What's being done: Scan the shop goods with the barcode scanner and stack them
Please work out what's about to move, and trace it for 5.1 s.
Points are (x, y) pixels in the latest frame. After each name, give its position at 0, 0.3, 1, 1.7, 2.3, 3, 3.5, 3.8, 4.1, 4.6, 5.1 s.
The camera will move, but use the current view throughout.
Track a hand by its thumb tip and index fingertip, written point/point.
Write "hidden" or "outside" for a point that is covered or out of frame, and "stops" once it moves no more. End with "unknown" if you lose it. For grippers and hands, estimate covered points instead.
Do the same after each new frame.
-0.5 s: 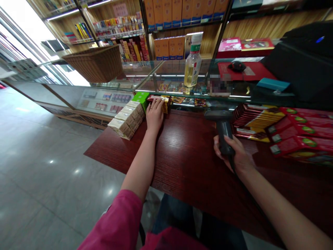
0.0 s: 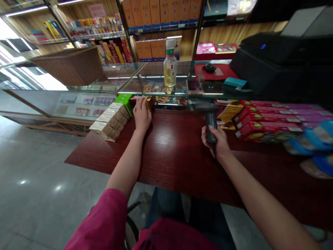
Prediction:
black barcode scanner: (210, 117) (240, 126) (221, 126) (190, 119) (194, 119) (193, 120) (216, 122) (243, 131) (246, 129) (203, 123) (194, 122)
flat yellow and maroon packet: (229, 102) (229, 102) (185, 111) (172, 110) (158, 117) (143, 118) (143, 117) (145, 119) stops
flat yellow and maroon packet: hidden hidden (228, 103) (228, 103) (228, 103) (228, 103) (228, 103) (228, 103) (231, 102) (178, 113) (172, 112)
left hand: (149, 111)/(149, 99) (201, 126)/(204, 115) (177, 115)/(180, 116) (168, 117)/(169, 116) (149, 122)/(154, 116) (146, 127)/(145, 120) (154, 124)/(155, 115) (205, 116)/(215, 104) (219, 109)/(225, 103) (174, 115)/(175, 115) (166, 114)/(169, 113)
right hand: (208, 126)/(208, 129) (233, 133)/(234, 133) (222, 137)/(218, 138) (190, 126)/(189, 124) (193, 125)/(194, 127) (193, 125)/(194, 129) (212, 132)/(215, 129) (234, 141)/(239, 133) (238, 139)/(243, 130) (205, 134)/(200, 134) (195, 132)/(192, 131)

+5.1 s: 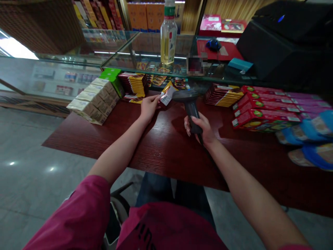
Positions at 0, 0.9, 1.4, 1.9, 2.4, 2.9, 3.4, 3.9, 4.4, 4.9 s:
black barcode scanner: (191, 106) (191, 107) (191, 108) (204, 104) (237, 117) (235, 113) (187, 108) (188, 108) stops
flat yellow and maroon packet: (167, 94) (135, 98) (134, 98) (132, 98) (134, 97) (134, 97) (134, 97) (134, 97) hidden hidden
flat yellow and maroon packet: (228, 87) (228, 87) (228, 87) (228, 87) (232, 88) (212, 88) (169, 96) (169, 98) (141, 100) (136, 97)
left hand: (160, 97)/(163, 96) (126, 106)/(133, 102) (136, 111)/(140, 101) (138, 109)/(139, 98) (208, 100)/(223, 86) (198, 95)/(203, 90) (162, 96)/(164, 95) (162, 98)/(165, 96) (131, 100)/(136, 96) (126, 101)/(132, 97)
right hand: (191, 117)/(187, 116) (192, 116)/(189, 117) (191, 116)/(189, 117) (202, 114)/(199, 117) (228, 126)/(230, 121) (233, 128)/(225, 125) (188, 117)/(185, 116) (185, 119)/(183, 115) (189, 117)/(189, 119) (188, 118)/(188, 120)

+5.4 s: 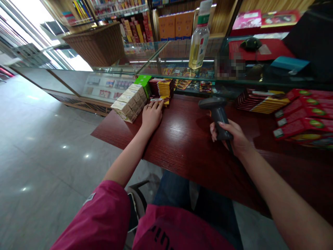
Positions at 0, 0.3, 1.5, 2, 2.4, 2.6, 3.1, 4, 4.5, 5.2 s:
black barcode scanner: (218, 114) (218, 114) (294, 115) (252, 124) (221, 112) (221, 113) (221, 113) (223, 114) (221, 115) (290, 126)
flat yellow and maroon packet: (265, 93) (265, 93) (267, 94) (206, 100) (195, 97) (199, 99) (198, 98) (161, 98) stops
left hand: (161, 109)/(165, 100) (162, 111)/(166, 102) (245, 103)/(262, 92) (195, 105)/(195, 103) (188, 103)/(188, 102) (189, 104)/(189, 104) (187, 103)/(187, 103) (170, 112)/(173, 99) (165, 110)/(165, 99) (240, 107)/(257, 92)
right hand: (216, 122)/(215, 125) (216, 122)/(214, 124) (274, 129)/(280, 118) (250, 141)/(248, 129) (219, 123)/(219, 123) (221, 124)/(220, 124) (222, 124)/(221, 125) (222, 123)/(221, 127) (223, 122)/(220, 127) (283, 142)/(272, 133)

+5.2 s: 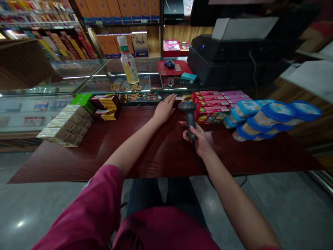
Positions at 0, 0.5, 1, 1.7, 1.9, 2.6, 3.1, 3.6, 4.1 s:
black barcode scanner: (189, 116) (177, 118) (148, 115) (150, 117) (152, 116) (151, 116) (185, 109) (189, 104) (149, 114)
flat yellow and maroon packet: (182, 99) (157, 100) (140, 108) (109, 110) (109, 112) (103, 112) stops
flat yellow and maroon packet: hidden (178, 99) (178, 99) (178, 99) (178, 99) (178, 99) (178, 99) (175, 102) (135, 112)
left hand: (171, 109)/(177, 97) (149, 104)/(151, 102) (132, 113)/(135, 111) (97, 115)/(104, 110) (96, 121)/(104, 113) (113, 119)/(111, 111) (160, 116)/(164, 106) (168, 107)/(172, 103) (130, 111)/(133, 109)
right hand: (188, 126)/(185, 122) (179, 129)/(175, 123) (152, 124)/(147, 122) (153, 124)/(149, 126) (154, 123)/(151, 124) (155, 122)/(152, 123) (181, 117)/(181, 113) (188, 115)/(183, 111) (154, 124)/(151, 123)

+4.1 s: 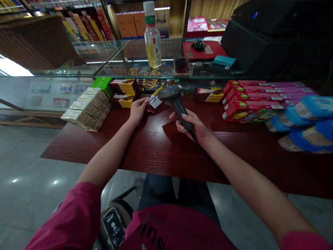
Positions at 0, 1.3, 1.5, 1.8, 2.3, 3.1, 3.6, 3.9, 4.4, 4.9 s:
black barcode scanner: (176, 103) (172, 107) (173, 107) (174, 106) (213, 106) (196, 112) (181, 108) (184, 106) stops
flat yellow and maroon packet: (156, 100) (126, 97) (123, 96) (122, 96) (122, 95) (122, 95) (122, 95) (122, 95) hidden hidden
flat yellow and maroon packet: (210, 91) (210, 91) (210, 91) (210, 91) (210, 91) (173, 97) (166, 100) (165, 92) (127, 96) (122, 95)
left hand: (149, 98)/(153, 97) (116, 103)/(121, 98) (118, 103)/(122, 93) (126, 107)/(130, 96) (177, 107)/(184, 97) (167, 101)/(167, 100) (160, 102)/(162, 101) (155, 96)/(157, 94) (116, 101)/(121, 97) (126, 104)/(130, 94)
right hand: (181, 116)/(176, 114) (175, 116)/(171, 117) (176, 116)/(172, 117) (177, 114)/(173, 115) (207, 117)/(210, 110) (198, 122)/(192, 118) (184, 117)/(179, 113) (187, 115)/(183, 116) stops

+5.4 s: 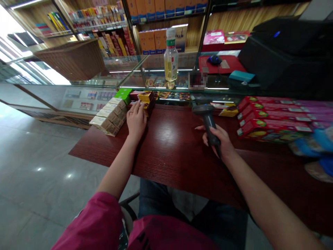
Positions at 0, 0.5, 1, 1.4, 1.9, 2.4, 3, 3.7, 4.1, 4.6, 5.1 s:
black barcode scanner: (207, 119) (234, 121) (231, 123) (191, 122) (191, 122) (194, 121) (195, 122) (196, 120) (234, 115) (232, 118) (185, 120)
flat yellow and maroon packet: (223, 105) (210, 107) (197, 109) (175, 112) (175, 113) (144, 102) (139, 104) stops
flat yellow and maroon packet: hidden hidden hidden (220, 107) (220, 107) (220, 107) (220, 107) (220, 107) (220, 107) (218, 111) (167, 113)
left hand: (145, 114)/(148, 104) (209, 117)/(218, 105) (188, 112)/(189, 110) (171, 112)/(171, 112) (169, 113)/(172, 112) (134, 107)/(139, 102) (133, 113)/(137, 102) (139, 115)/(140, 102) (194, 123)/(202, 110) (205, 113)/(211, 109) (163, 111)/(164, 109)
right hand: (208, 127)/(203, 126) (231, 129)/(229, 123) (226, 134)/(225, 129) (193, 132)/(191, 130) (190, 132)/(188, 127) (194, 128)/(192, 127) (194, 129)/(193, 129) (197, 127)/(194, 127) (228, 119)/(226, 119) (225, 124)/(224, 120) (183, 130)/(184, 128)

